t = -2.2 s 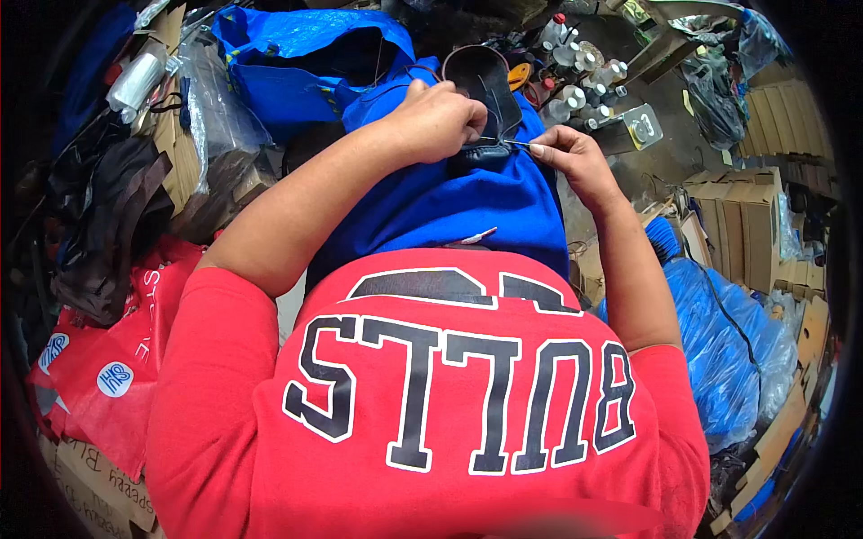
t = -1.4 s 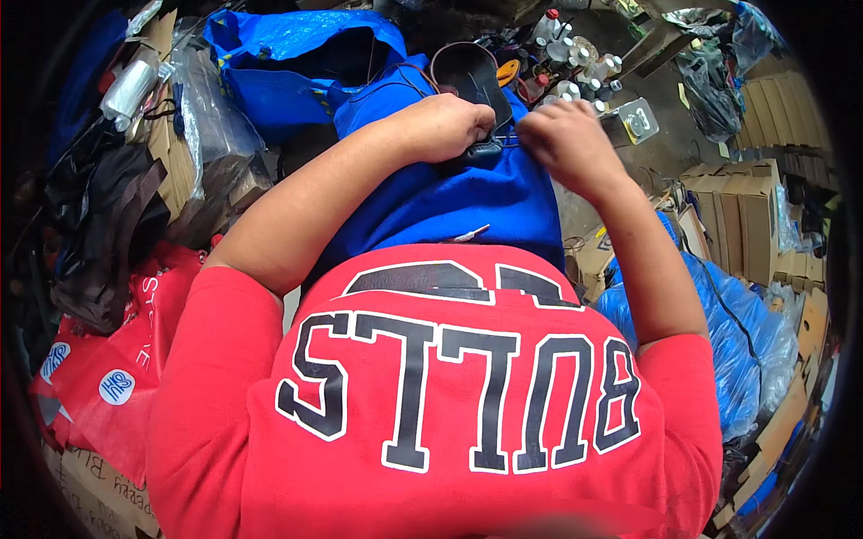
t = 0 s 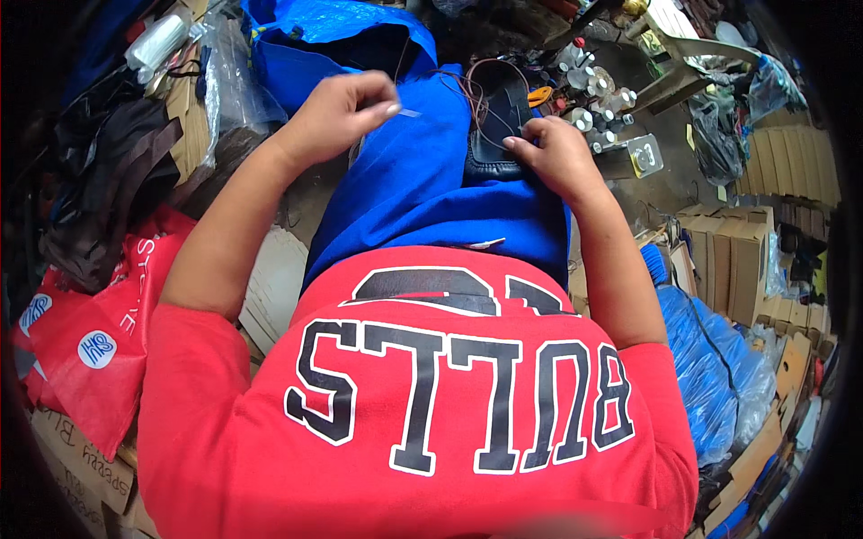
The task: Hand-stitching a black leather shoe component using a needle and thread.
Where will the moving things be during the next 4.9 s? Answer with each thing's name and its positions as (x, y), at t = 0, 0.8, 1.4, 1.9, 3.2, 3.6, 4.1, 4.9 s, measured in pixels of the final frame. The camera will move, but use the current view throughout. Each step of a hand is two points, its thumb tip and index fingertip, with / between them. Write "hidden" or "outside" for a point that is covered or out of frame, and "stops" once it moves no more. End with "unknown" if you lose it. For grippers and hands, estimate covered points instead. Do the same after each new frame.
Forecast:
steel sewing needle: (522, 131) (523, 141) (525, 149) (515, 157) (496, 150) (402, 48) (395, 35) (496, 160)
steel sewing needle: (407, 113) (70, 111) hidden hidden hidden (668, 200) (615, 234) hidden
dark stitching thread: (475, 115) (338, 93) (434, 74) (432, 75) (434, 76) (459, 91) (448, 96) (433, 73)
left hand: (396, 108)/(393, 108) (85, 90)/(77, 91) (506, 149)/(507, 137) (500, 151)/(513, 149) (485, 148)/(490, 141) (401, 45)/(419, 56) (402, 29)/(385, 63) (489, 174)/(488, 150)
right hand: (511, 136)/(524, 137) (687, 280)/(687, 278) (540, 153)/(535, 143) (529, 166)/(522, 156) (518, 163)/(514, 156) (702, 204)/(688, 192) (604, 232)/(614, 249) (501, 142)/(520, 133)

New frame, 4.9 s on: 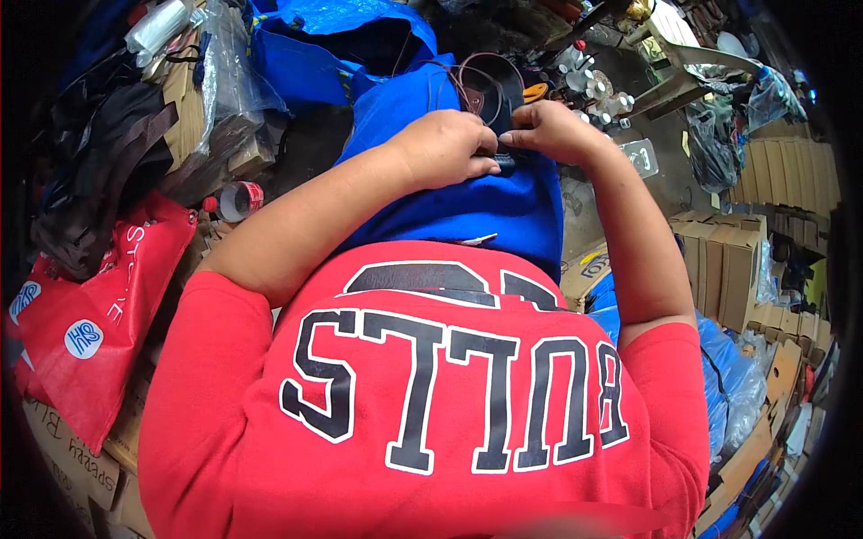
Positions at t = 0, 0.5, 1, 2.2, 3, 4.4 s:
steel sewing needle: (496, 156) hidden hidden hidden hidden (471, 136)
steel sewing needle: hidden hidden (528, 174) (525, 158) (520, 156) (509, 155)
left hand: (489, 170)/(489, 146) (512, 136)/(519, 124) (523, 154)/(523, 140) (514, 145)/(527, 143) (508, 150)/(529, 144) (457, 146)/(466, 144)
right hand: (501, 139)/(521, 132) (518, 150)/(539, 152) (537, 185)/(557, 198) (552, 172)/(542, 158) (538, 170)/(528, 158) (535, 187)/(518, 159)

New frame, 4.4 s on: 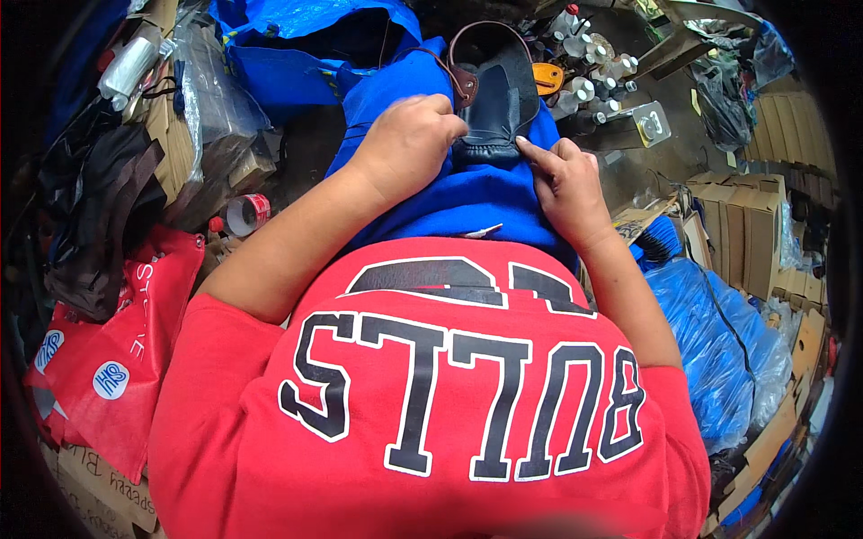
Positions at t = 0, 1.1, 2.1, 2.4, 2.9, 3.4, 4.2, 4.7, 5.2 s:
steel sewing needle: (467, 124) (502, 132) (505, 133) (515, 135) (515, 138) (530, 137) (570, 133) (526, 132) (631, 107)
steel sewing needle: (511, 139) hidden hidden hidden hidden (487, 133) (535, 139) (509, 132) (493, 78)
dark stitching thread: (425, 57) (421, 54) (419, 55) (418, 55) (417, 55) (420, 56) (421, 54) (420, 55) (463, 121)
left hand: (453, 137)/(462, 133) (482, 125)/(494, 127) (488, 132)/(497, 124) (484, 129)/(490, 121) (493, 138)/(497, 129) (477, 132)/(478, 127) (490, 135)/(497, 136) (478, 133)/(485, 133) (470, 82)/(470, 90)
right hand: (543, 170)/(521, 142) (550, 155)/(521, 137) (532, 157)/(521, 134) (531, 143)/(521, 129) (523, 145)/(519, 135) (543, 145)/(542, 142) (580, 132)/(579, 127) (543, 144)/(537, 141) (659, 102)/(649, 100)

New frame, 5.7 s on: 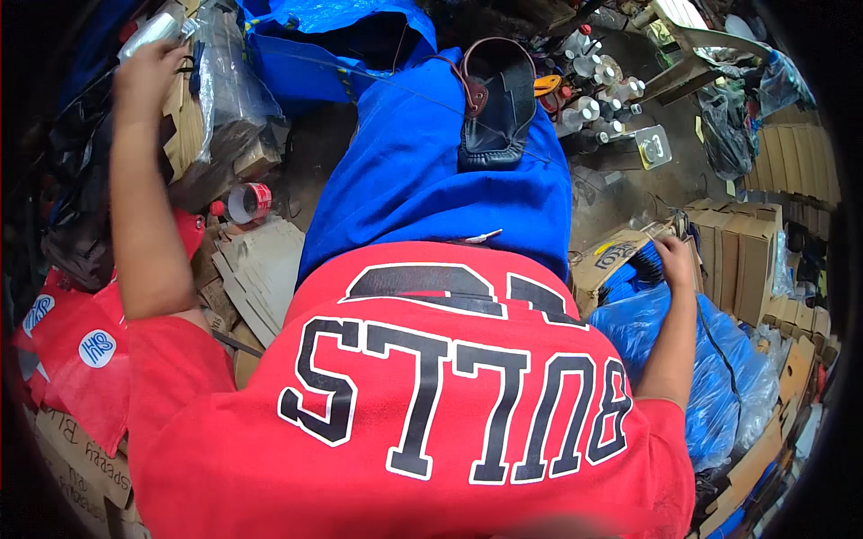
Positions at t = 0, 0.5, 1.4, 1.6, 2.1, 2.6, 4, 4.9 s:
steel sewing needle: (657, 240) (540, 149) (531, 137) (527, 142) (524, 149) (516, 147) (452, 48) (479, 101)
steel sewing needle: (183, 46) (492, 139) hidden hidden hidden hidden (591, 204) (519, 115)
dark stitching thread: (351, 70) (435, 65) (433, 61) (432, 60) (431, 60) (428, 59) (483, 114) (492, 123)
left hand: (186, 50)/(178, 48) (478, 140)/(488, 119) (509, 139)/(513, 127) (511, 142)/(513, 133) (510, 143)/(519, 138) (501, 148)/(519, 144) (441, 27)/(464, 53) (485, 85)/(454, 67)
right hand: (654, 243)/(655, 241) (568, 155)/(559, 156) (547, 141)/(546, 134) (540, 147)/(538, 141) (533, 156)/(529, 147) (538, 163)/(524, 152) (594, 206)/(591, 208) (512, 138)/(529, 127)

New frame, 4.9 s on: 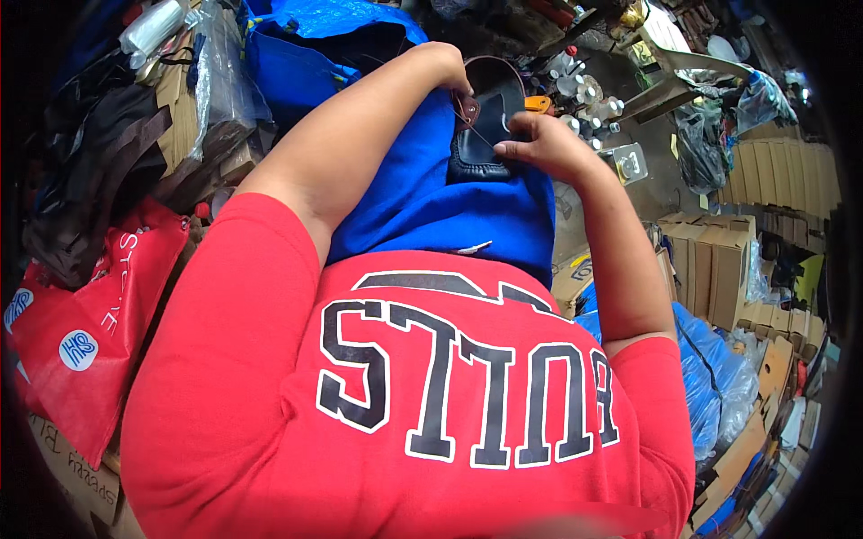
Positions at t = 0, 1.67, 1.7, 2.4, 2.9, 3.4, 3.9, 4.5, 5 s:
steel sewing needle: (465, 113) hidden hidden hidden hidden hidden (490, 145) (494, 153) (499, 155)
steel sewing needle: (506, 128) (517, 161) (516, 161) (518, 162) (515, 162) (501, 154) (500, 156) hidden hidden
dark stitching thread: (479, 135) (424, 68) (422, 68) (423, 71) (423, 68) (478, 137) (430, 71) stops
left hand: (473, 98)/(443, 79) (502, 146)/(515, 146) (501, 146)/(515, 146) (502, 158)/(522, 156) (498, 154)/(520, 152) (461, 96)/(490, 95) (466, 142)/(482, 140) (470, 142)/(485, 142) (489, 145)/(495, 149)
right hand: (499, 150)/(515, 140) (538, 178)/(528, 163) (537, 177)/(527, 162) (533, 176)/(523, 164) (528, 177)/(520, 163) (523, 177)/(515, 162) (527, 180)/(514, 162) (527, 172)/(512, 159) (530, 179)/(509, 158)

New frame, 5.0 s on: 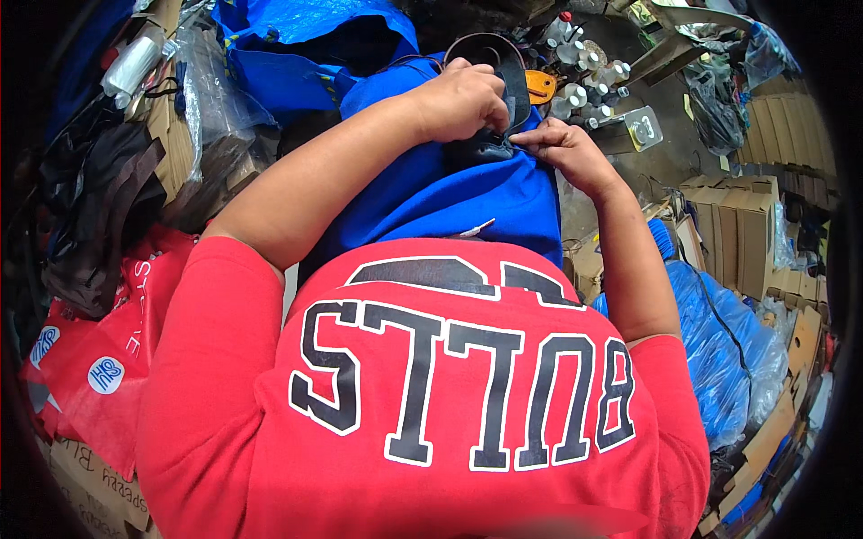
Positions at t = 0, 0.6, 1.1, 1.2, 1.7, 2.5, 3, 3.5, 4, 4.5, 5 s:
steel sewing needle: (502, 136) (513, 137) (519, 140) (517, 138) (563, 133) (605, 161) (557, 161) (652, 231) (514, 133) (507, 138) (503, 123)
steel sewing needle: hidden hidden (481, 133) (480, 131) (533, 142) (332, 116) (379, 123) (163, 43) hidden hidden hidden
dark stitching thread: (411, 59) (417, 62) (426, 60) (425, 60) (432, 61) (416, 121) (462, 126) (363, 90) (418, 59) stops
left hand: (489, 127)/(496, 131) (486, 137)/(487, 128) (468, 135)/(468, 132) (466, 133)/(469, 130) (487, 136)/(488, 135) (325, 115)/(325, 115) (370, 129)/(369, 117) (181, 50)/(177, 34) (497, 134)/(499, 121) (489, 135)/(509, 132) (486, 133)/(505, 127)
right hand: (538, 158)/(513, 137) (521, 148)/(514, 133) (528, 143)/(531, 142) (530, 148)/(534, 146) (570, 131)/(571, 126) (610, 152)/(609, 153) (573, 171)/(571, 168) (653, 238)/(657, 237) (533, 137)/(526, 127) (527, 151)/(517, 139) (524, 141)/(511, 141)

